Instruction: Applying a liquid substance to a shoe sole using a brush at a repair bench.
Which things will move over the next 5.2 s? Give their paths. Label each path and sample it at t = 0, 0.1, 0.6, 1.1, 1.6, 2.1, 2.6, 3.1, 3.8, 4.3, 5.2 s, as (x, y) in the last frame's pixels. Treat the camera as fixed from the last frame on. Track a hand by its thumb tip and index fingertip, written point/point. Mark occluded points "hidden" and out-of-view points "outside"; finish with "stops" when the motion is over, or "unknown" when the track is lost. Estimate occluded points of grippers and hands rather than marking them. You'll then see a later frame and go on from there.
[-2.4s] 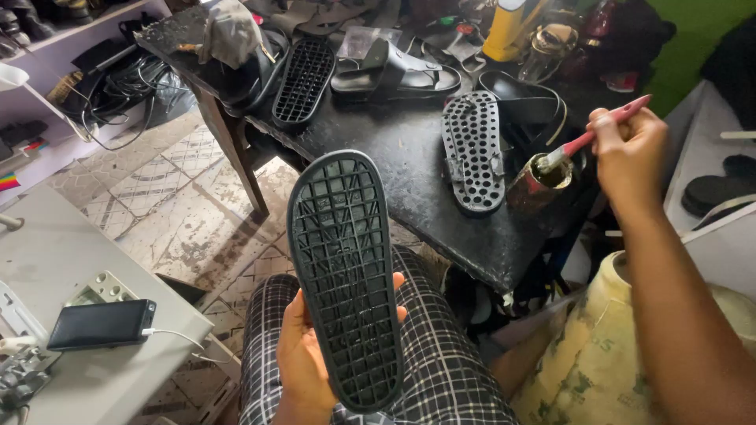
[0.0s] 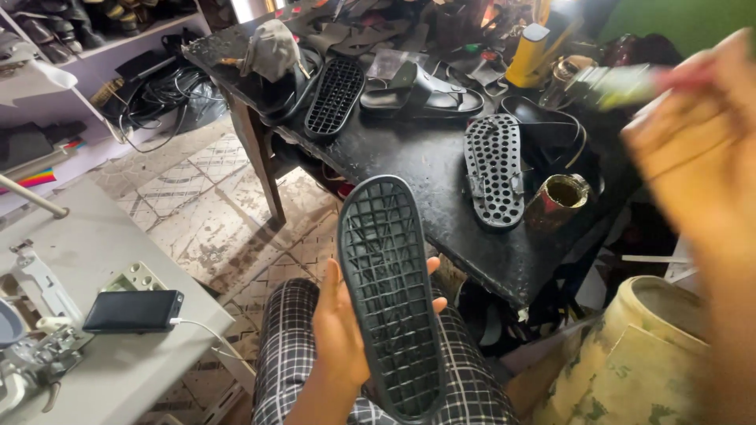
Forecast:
black grid-patterned shoe sole: (392, 295) (395, 301) (392, 301) (387, 320) (387, 323) (386, 326) (391, 326) (386, 333) (383, 334) (380, 329) (379, 329)
red-handled brush: (673, 80) (615, 127) (486, 279) (481, 301) (425, 296) (407, 330) (415, 301) (393, 341) (386, 347) (378, 373) (384, 379)
left hand: (331, 263)/(401, 245) (321, 260)/(399, 239) (329, 263)/(404, 240) (305, 270)/(381, 233) (312, 274)/(383, 245) (305, 271)/(383, 243) (317, 272)/(377, 259) (317, 274)/(380, 257) (316, 272)/(384, 253) (314, 269)/(390, 246) (313, 268)/(393, 246)
right hand: (741, 78)/(713, 116) (681, 99)/(652, 137) (476, 275)/(469, 265) (464, 293)/(458, 283) (386, 294)/(394, 276) (370, 305)/(379, 291) (373, 285)/(379, 276) (353, 309)/(362, 290) (349, 321)/(356, 297) (350, 343)/(355, 316) (355, 354)/(357, 331)

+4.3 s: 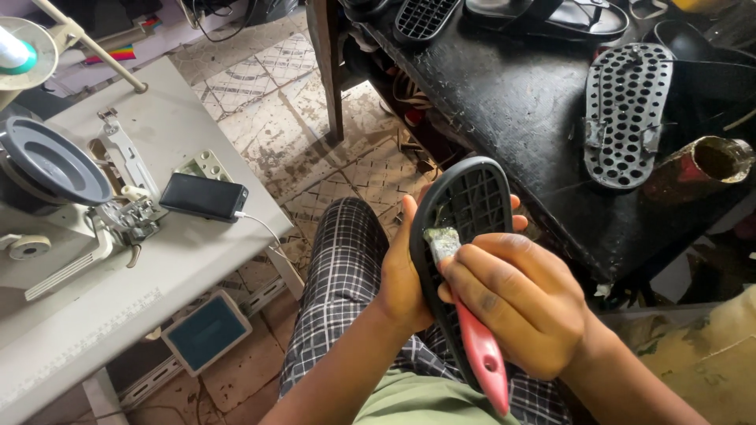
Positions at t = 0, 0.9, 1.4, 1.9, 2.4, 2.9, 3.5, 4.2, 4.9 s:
red-handled brush: (469, 316) (473, 324) (509, 268) (510, 265) (514, 252) (515, 254) (490, 295) (522, 282) (506, 262)
left hand: (398, 194)/(488, 183) (397, 192)/(491, 183) (405, 202)/(476, 210) (406, 200)/(473, 204) (410, 199)/(477, 197) (410, 198)/(468, 205) (392, 198)/(476, 200) (357, 189)/(472, 175) (374, 191)/(471, 195)
right hand: (438, 279)/(453, 251) (440, 292)/(451, 267) (464, 232)/(483, 211) (463, 235)/(480, 211) (472, 219)/(492, 199) (473, 218)/(492, 200) (461, 261)/(472, 236) (489, 271)/(487, 255) (463, 260)/(465, 236)

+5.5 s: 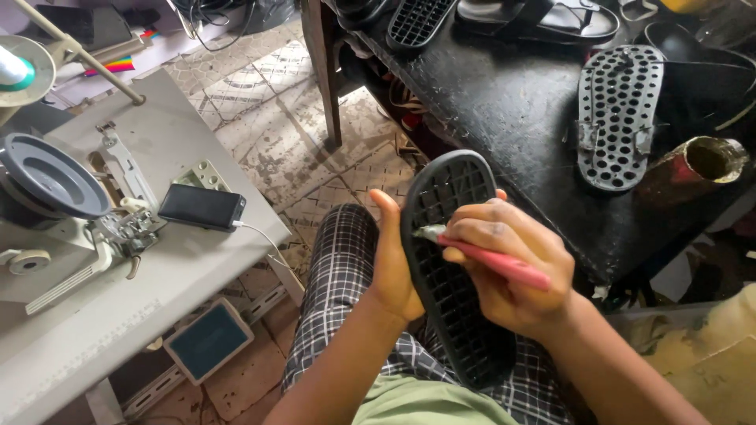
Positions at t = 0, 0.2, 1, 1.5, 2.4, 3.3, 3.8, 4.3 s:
black grid-patterned shoe sole: (457, 270) (438, 261) (438, 256) (443, 264) (464, 273) (470, 263) (461, 266) (461, 270)
red-handled brush: (481, 255) (469, 312) (563, 232) (480, 272) (535, 219) (651, 215) outside (544, 240)
left hand: (360, 188)/(468, 189) (350, 188)/(451, 169) (344, 188)/(443, 166) (352, 196)/(455, 175) (390, 198)/(470, 190) (385, 200)/(474, 178) (379, 191)/(462, 172) (372, 195)/(452, 173)
right hand: (445, 253)/(446, 236) (448, 302)/(446, 281) (501, 243)/(512, 226) (464, 247)/(482, 245) (483, 226)/(496, 226) (674, 213)/(666, 214) outside (528, 228)/(523, 221)

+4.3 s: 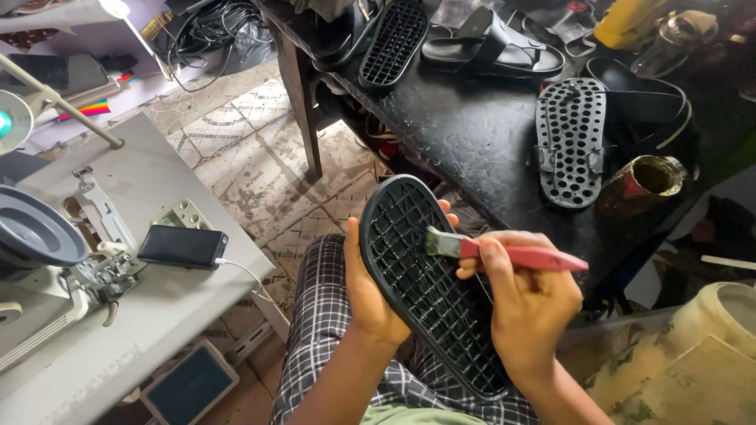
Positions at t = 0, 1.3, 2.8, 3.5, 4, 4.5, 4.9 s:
black grid-patterned shoe sole: (433, 284) (426, 282) (408, 269) (383, 252) (365, 222) (383, 239) (407, 253)
red-handled brush: (506, 253) (467, 269) (431, 233) hidden hidden outside (690, 142)
left hand: (348, 219)/(420, 195) (327, 208)/(404, 186) (320, 192)/(394, 176) (310, 206)/(382, 183) (296, 197)/(339, 155) (291, 202)/(359, 162) (316, 211)/(387, 175)
right hand: (490, 242)/(486, 236) (466, 273)/(459, 243) (434, 256)/(419, 203) unknown

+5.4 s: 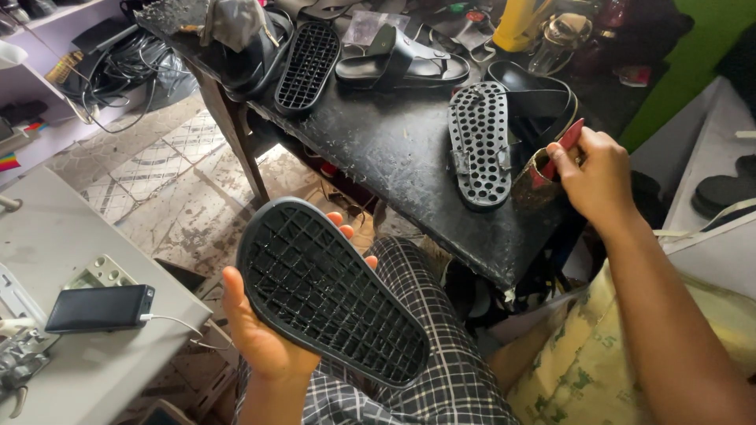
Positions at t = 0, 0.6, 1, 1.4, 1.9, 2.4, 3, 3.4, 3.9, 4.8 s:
black grid-patterned shoe sole: (328, 292) (328, 292) (332, 291) (335, 288) (338, 323) (333, 327) (340, 328) (343, 327) (350, 325) (343, 325)
red-handled brush: (556, 155) (627, 135) (593, 148) (669, 64) (560, 152) (379, 298) (363, 288) (356, 291) (364, 281) (332, 352)
left hand: (220, 270)/(303, 214) (224, 272)/(299, 219) (227, 269)/(303, 215) (233, 267)/(309, 216) (236, 301)/(287, 225) (234, 296)/(299, 239) (256, 291)/(312, 241) (260, 287)/(315, 239) (265, 284)/(320, 240) (265, 282)/(322, 237)
right hand: (551, 147)/(565, 148) (635, 118)/(630, 129) (604, 124)/(603, 142) (673, 56)/(670, 74) (525, 205)/(539, 195) (338, 295)/(361, 282) (328, 285)/(344, 272) (320, 283)/(333, 273) (325, 278)/(343, 265) (296, 338)/(310, 320)

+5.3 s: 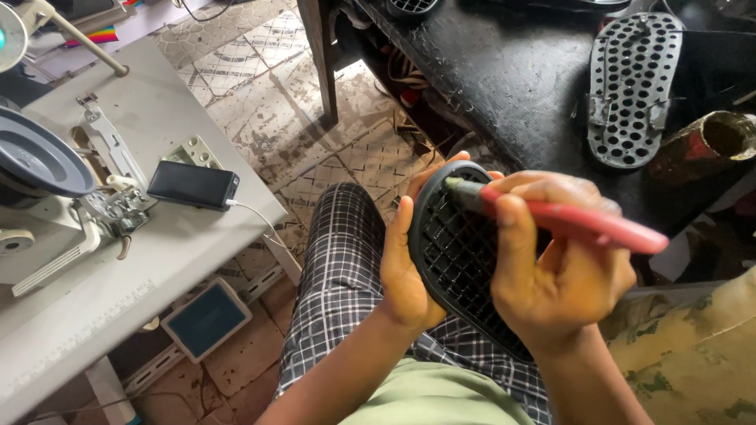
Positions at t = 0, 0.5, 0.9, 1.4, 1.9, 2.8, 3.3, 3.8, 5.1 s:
black grid-patterned shoe sole: (475, 260) (477, 261) (480, 262) (480, 260) (477, 257) (459, 243) (448, 244) (463, 249) (454, 241)
red-handled brush: (548, 214) (560, 208) (575, 202) (586, 208) (584, 208) (568, 230) (497, 251) (534, 199) (554, 228)
left hand: (399, 194)/(457, 163) (402, 196)/(459, 163) (403, 198)/(459, 166) (402, 198)/(460, 163) (396, 197)/(451, 157) (363, 193)/(421, 148) (362, 190)/(421, 148) (381, 190)/(433, 155) (362, 192)/(418, 148)
right hand: (507, 194)/(531, 185) (521, 183)/(539, 175) (533, 178)/(550, 176) (547, 175)/(559, 189) (549, 176)/(567, 183) (541, 200)/(550, 215) (462, 235)/(482, 227) (490, 188)/(513, 178) (526, 203)/(533, 214)

